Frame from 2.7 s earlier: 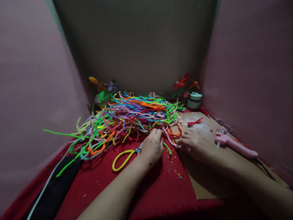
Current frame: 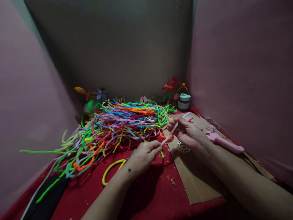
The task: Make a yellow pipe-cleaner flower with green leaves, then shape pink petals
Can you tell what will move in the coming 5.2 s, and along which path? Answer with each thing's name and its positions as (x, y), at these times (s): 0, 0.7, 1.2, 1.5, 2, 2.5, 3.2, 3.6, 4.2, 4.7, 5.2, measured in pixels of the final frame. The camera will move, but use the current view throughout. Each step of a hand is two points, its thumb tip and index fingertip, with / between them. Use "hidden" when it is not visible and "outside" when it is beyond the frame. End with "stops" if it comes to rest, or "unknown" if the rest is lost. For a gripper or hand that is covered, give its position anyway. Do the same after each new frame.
light pink pipe cleaner: (169, 136) (175, 139) (171, 132) (164, 130) (137, 145) (132, 143) (122, 154) (126, 140) (121, 143) (145, 138) (131, 144)
left hand: (163, 148)/(161, 155) (170, 155)/(165, 164) (160, 145)/(161, 153) (153, 143)/(154, 147) (157, 144)/(159, 140) (157, 146)/(158, 144) (153, 153)/(152, 162) (155, 147)/(154, 152) (154, 146)/(154, 150) (145, 141)/(144, 141) (127, 145)/(123, 150)
right hand: (177, 117)/(177, 119) (179, 117)/(177, 115) (178, 115)/(174, 115) (178, 114)/(175, 114) (164, 132)/(163, 134) (161, 146)/(162, 146) (160, 151)/(157, 156) (160, 148)/(161, 151) (161, 147)/(160, 149) (163, 141)/(161, 143) (162, 142)/(162, 144)

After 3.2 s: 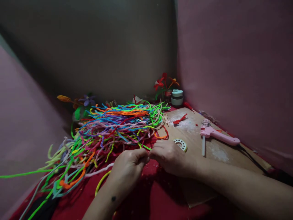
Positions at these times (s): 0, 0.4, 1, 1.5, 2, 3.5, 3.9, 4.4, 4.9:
light pink pipe cleaner: (111, 166) (114, 150) (110, 154) (137, 144) (120, 152) (109, 115) stops
pale peach pipe cleaner: hidden hidden hidden hidden hidden (167, 109) (171, 111) (174, 86) (136, 132)
left hand: (147, 159)/(146, 168) (147, 152)/(148, 157) (146, 152)/(148, 155) (136, 147)/(136, 147) (114, 156)/(112, 161) (141, 141)/(146, 131) (140, 142)/(146, 133) (149, 141)/(150, 131) (125, 134)/(128, 139)
right hand: (154, 156)/(151, 161) (153, 153)/(154, 155) (154, 151)/(153, 154) (156, 144)/(155, 146) (155, 146)/(155, 148) (174, 108)/(173, 107) (180, 110)/(176, 108) (193, 103)/(194, 98) (156, 135)/(153, 130)

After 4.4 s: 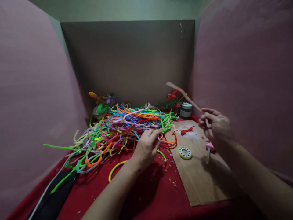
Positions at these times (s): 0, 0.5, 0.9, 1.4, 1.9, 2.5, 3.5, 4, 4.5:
pale peach pipe cleaner: (189, 99) (153, 130) (155, 133) (159, 134) (160, 142) (158, 149) (151, 147) (158, 137) (154, 136)
left hand: (162, 140)/(164, 132) (147, 129)/(147, 134) (146, 129)/(147, 130) (156, 134)/(155, 137) (158, 136)/(158, 139) (157, 135)/(160, 139) (149, 129)/(146, 140) (152, 132)/(153, 131) (159, 138)/(159, 141)
right hand: (203, 115)/(204, 111) (169, 136)/(166, 131) (166, 138)/(164, 133) (165, 132)/(161, 132) (163, 137)/(160, 138) (158, 147)/(157, 153) (159, 160)/(157, 166) (161, 148)/(160, 153) (162, 147)/(161, 152)

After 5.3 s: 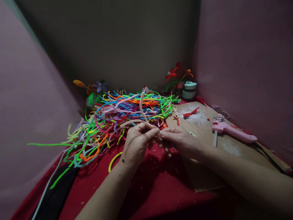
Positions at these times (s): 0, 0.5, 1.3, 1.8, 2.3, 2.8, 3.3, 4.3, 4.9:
pale peach pipe cleaner: (150, 125) (151, 130) (153, 125) (154, 127) (159, 126) (158, 132) (160, 136) (160, 132) (158, 127)
left hand: (160, 129)/(157, 132) (154, 124)/(153, 134) (159, 126)/(155, 133) (161, 131)/(158, 135) (158, 133)/(166, 130) (155, 141)/(154, 149) (145, 126)/(143, 127) (162, 135)/(159, 141) (156, 133)/(158, 135)
right hand: (158, 134)/(158, 144) (155, 136)/(160, 146) (157, 139)/(159, 143) (159, 136)/(162, 140) (163, 136)/(165, 139) (162, 141)/(161, 147) (165, 136)/(161, 139) (163, 140)/(162, 145) (159, 133)/(163, 140)

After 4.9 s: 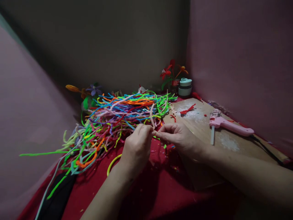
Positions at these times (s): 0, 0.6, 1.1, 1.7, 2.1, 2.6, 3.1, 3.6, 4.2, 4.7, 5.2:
pale peach pipe cleaner: (153, 127) (152, 136) (156, 138) (153, 138) (154, 137) (159, 140) (162, 147) (156, 143) (155, 141) (153, 144) (158, 139)
left hand: (152, 134)/(155, 135) (155, 136)/(153, 144) (154, 134)/(153, 141) (154, 134)/(152, 141) (152, 133)/(153, 138) (157, 133)/(157, 139) (160, 134)/(158, 139) (156, 131)/(152, 138) (156, 132)/(151, 139) (155, 131)/(151, 139) (158, 129)/(157, 131)
right hand: (154, 134)/(160, 141) (158, 137)/(153, 136) (159, 139)/(160, 147) (155, 140)/(156, 146) (153, 143)/(156, 150) (153, 145)/(157, 152) (153, 147)/(155, 152) (154, 154)/(151, 153) (157, 149)/(155, 154) (153, 156)/(150, 156) (154, 138)/(155, 141)

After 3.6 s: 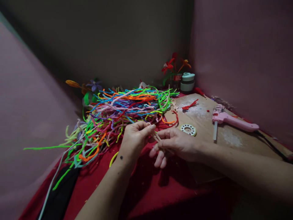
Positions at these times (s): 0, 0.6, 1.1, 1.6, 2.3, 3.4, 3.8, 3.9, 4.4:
pale peach pipe cleaner: (157, 137) (156, 136) (154, 139) (159, 134) (160, 131) (168, 125) (166, 125) (166, 125) (162, 124)
left hand: (157, 126)/(153, 132) (157, 127)/(152, 134) (156, 126)/(152, 134) (160, 124)/(158, 126) (167, 133)/(161, 129) (165, 134)/(168, 132) (162, 134)/(169, 130) (162, 133)/(166, 133) (163, 135)/(161, 142)
right hand: (155, 149)/(152, 148) (159, 144)/(156, 149) (154, 150)/(151, 150) (155, 132)/(156, 136) (157, 128)/(160, 133) (162, 121)/(165, 127) (161, 124)/(163, 128) (161, 125)/(162, 129) (161, 127)/(160, 131)

